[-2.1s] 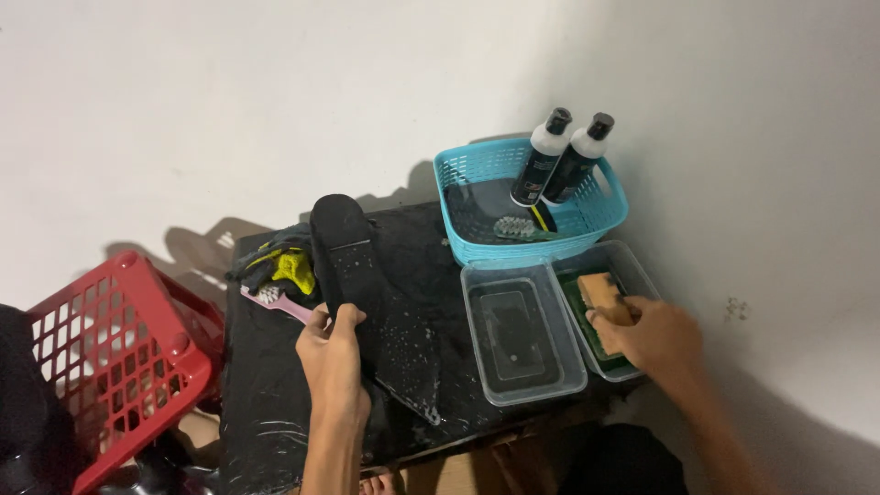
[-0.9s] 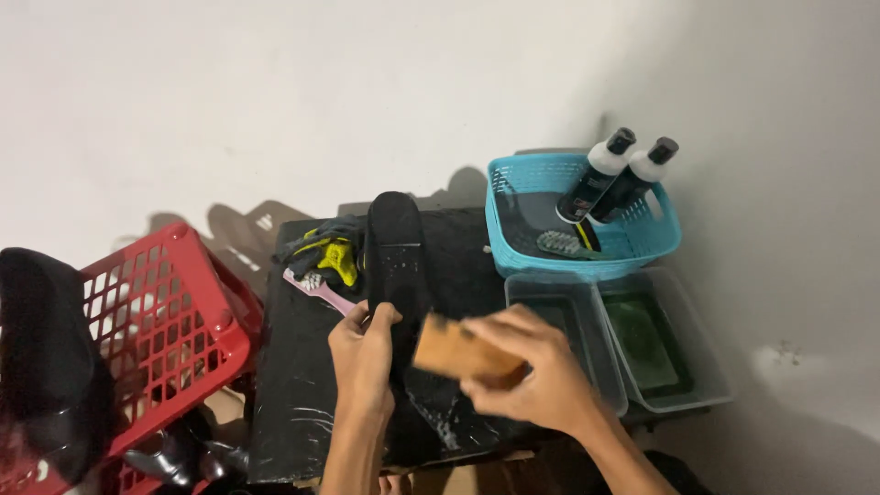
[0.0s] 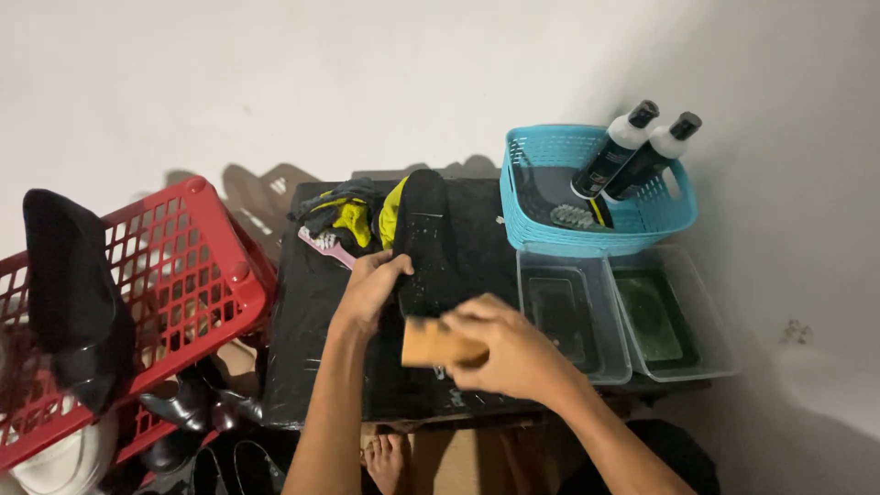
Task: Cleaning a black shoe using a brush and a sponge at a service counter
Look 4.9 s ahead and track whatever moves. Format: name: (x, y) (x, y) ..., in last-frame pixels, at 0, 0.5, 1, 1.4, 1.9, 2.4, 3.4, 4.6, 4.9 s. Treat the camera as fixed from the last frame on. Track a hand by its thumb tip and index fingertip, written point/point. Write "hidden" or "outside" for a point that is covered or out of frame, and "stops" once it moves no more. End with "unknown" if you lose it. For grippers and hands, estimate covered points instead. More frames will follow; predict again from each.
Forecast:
wooden scrub brush: (444, 344) (457, 303) (452, 346) (449, 315) (458, 254) (445, 317) (447, 338) (466, 296) (464, 273)
left hand: (420, 266)/(417, 259) (417, 270)/(419, 266) (416, 255)/(419, 261) (408, 264)/(407, 266) (412, 268)/(410, 266) (412, 248)/(413, 252) (411, 253)/(407, 282) (406, 256)/(413, 272) (405, 257)/(413, 277)
right hand: (453, 370)/(442, 322) (460, 332)/(459, 281) (466, 371)/(447, 321) (454, 345)/(441, 295) (457, 284)/(463, 240) (447, 348)/(432, 297) (451, 365)/(439, 320) (457, 327)/(478, 275) (453, 302)/(471, 258)

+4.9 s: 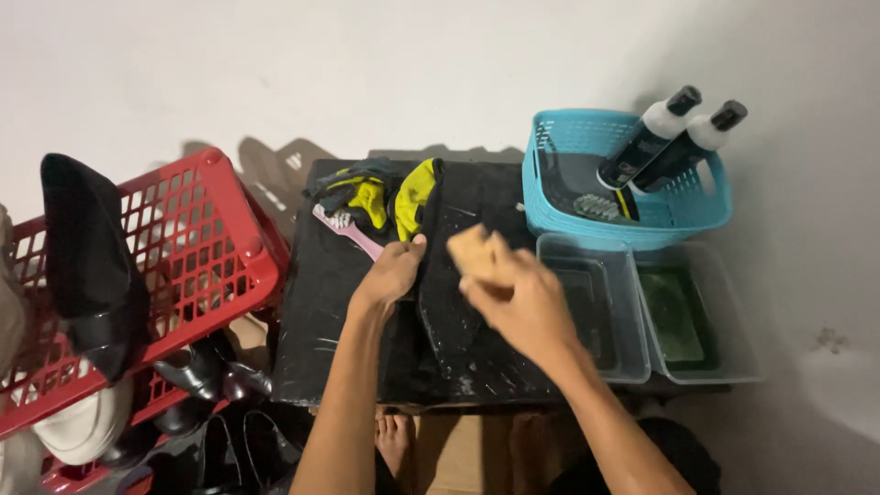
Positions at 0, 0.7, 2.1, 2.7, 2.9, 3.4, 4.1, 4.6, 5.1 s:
wooden scrub brush: (481, 260) (472, 262) (481, 253) (474, 270) (467, 293) (467, 243) (462, 239) (487, 186) (453, 202)
left hand: (420, 240)/(426, 261) (421, 238)/(429, 268) (419, 249)/(419, 262) (425, 247)/(422, 258) (426, 247)/(423, 258) (424, 248)/(423, 258) (424, 250)/(421, 262) (425, 248)/(423, 263) (425, 257)/(426, 263)
right hand: (468, 290)/(489, 245) (466, 286)/(475, 240) (480, 281)/(490, 236) (478, 304)/(474, 252) (471, 325)/(460, 272) (466, 274)/(472, 230) (453, 268)/(467, 233) (473, 210)/(497, 176) (450, 230)/(464, 198)

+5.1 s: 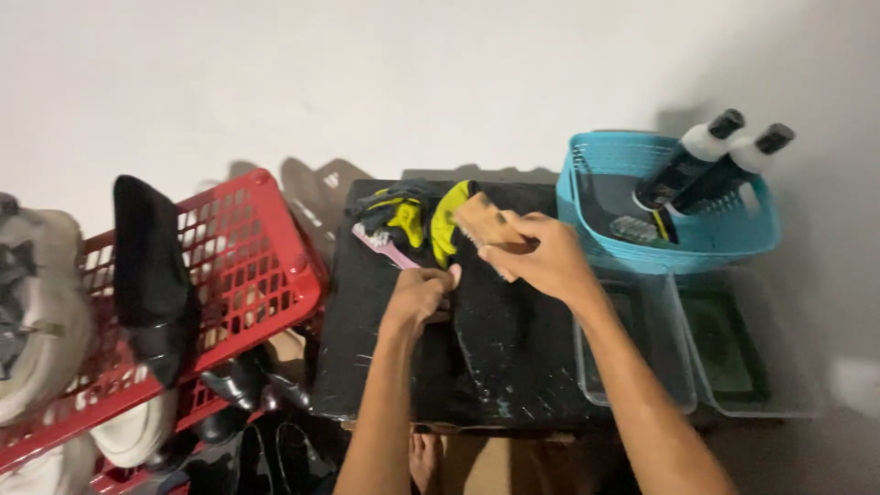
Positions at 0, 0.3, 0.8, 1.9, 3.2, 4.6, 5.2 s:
wooden scrub brush: (490, 227) (498, 222) (499, 223) (504, 313) (501, 374) (524, 324) (525, 323)
right hand: (486, 255)/(500, 223) (485, 240)/(513, 249) (481, 246)/(506, 246) (491, 351)/(520, 327) (521, 389)/(488, 344) (500, 336)/(545, 264) (514, 390)/(532, 264)

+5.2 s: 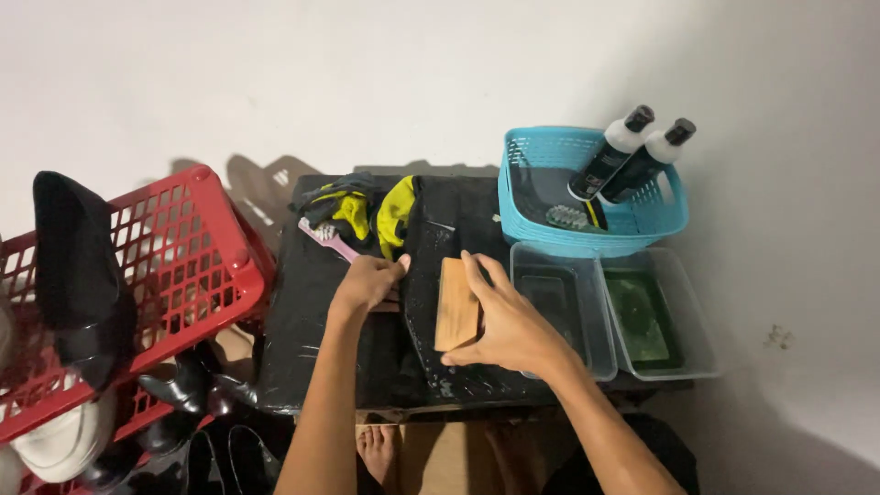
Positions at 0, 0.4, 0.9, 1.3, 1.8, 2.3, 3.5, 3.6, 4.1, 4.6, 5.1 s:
black pointed shoe: (430, 275) (427, 268) (432, 269) (428, 274) (428, 262) (433, 268) (428, 260) (429, 247) (434, 279) (432, 265) (430, 259)
wooden scrub brush: (458, 304) (448, 310) (435, 340) (434, 274) (442, 326) (437, 329) (417, 279) (418, 300) (435, 271) (440, 291) (431, 290)
right hand: (447, 366)/(465, 249) (443, 375)/(452, 266) (441, 402)/(423, 287) (426, 334)/(438, 235) (441, 386)/(432, 283) (444, 389)/(422, 287) (410, 337)/(414, 239) (417, 359)/(400, 254) (405, 306)/(452, 230) (450, 318)/(465, 267) (434, 326)/(442, 278)

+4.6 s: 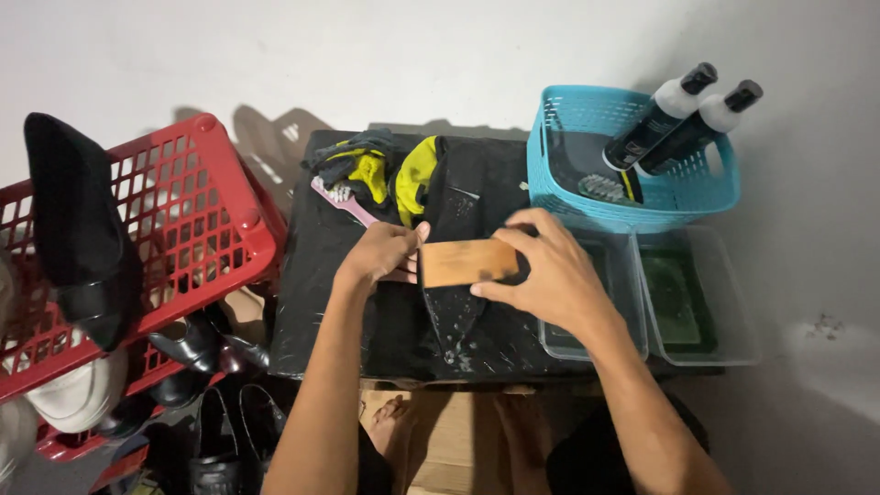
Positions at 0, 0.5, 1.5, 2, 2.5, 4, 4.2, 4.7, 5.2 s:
black pointed shoe: (455, 234) (453, 227) (452, 244) (447, 267) (454, 226) (453, 246) stops
wooden scrub brush: (467, 263) (458, 262) (451, 293) (465, 249) (470, 262) (469, 330) (468, 325) (470, 313) (475, 283)
right hand: (478, 293)/(496, 238) (461, 300)/(471, 248) (463, 329)/(456, 272) (466, 285)/(481, 242) (470, 299)/(485, 250) (488, 348)/(470, 300) (488, 343)/(468, 293) (492, 334)/(473, 284) (485, 312)/(483, 261)

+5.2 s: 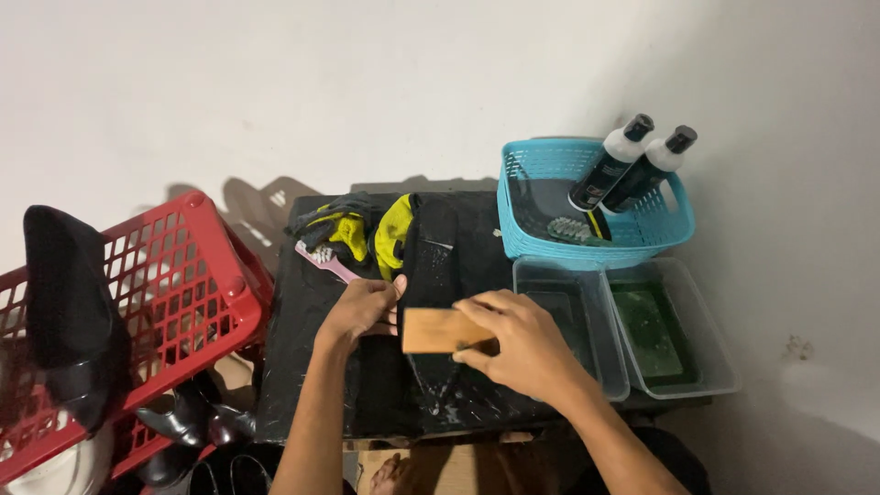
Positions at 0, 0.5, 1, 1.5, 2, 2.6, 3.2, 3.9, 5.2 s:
left hand: (407, 288)/(407, 303) (403, 288)/(406, 301) (405, 275)/(389, 302) (406, 274)/(395, 304) (405, 274)/(397, 304) (404, 276)/(392, 305) (404, 274)/(393, 304) (406, 276)/(400, 303) (421, 273)/(399, 282)
right hand: (461, 358)/(454, 307) (453, 352)/(465, 304) (449, 349)/(463, 302) (445, 346)/(460, 301) (442, 349)/(455, 297) (440, 345)/(453, 297) (447, 352)/(454, 302) (440, 355)/(453, 303) (449, 358)/(454, 309)

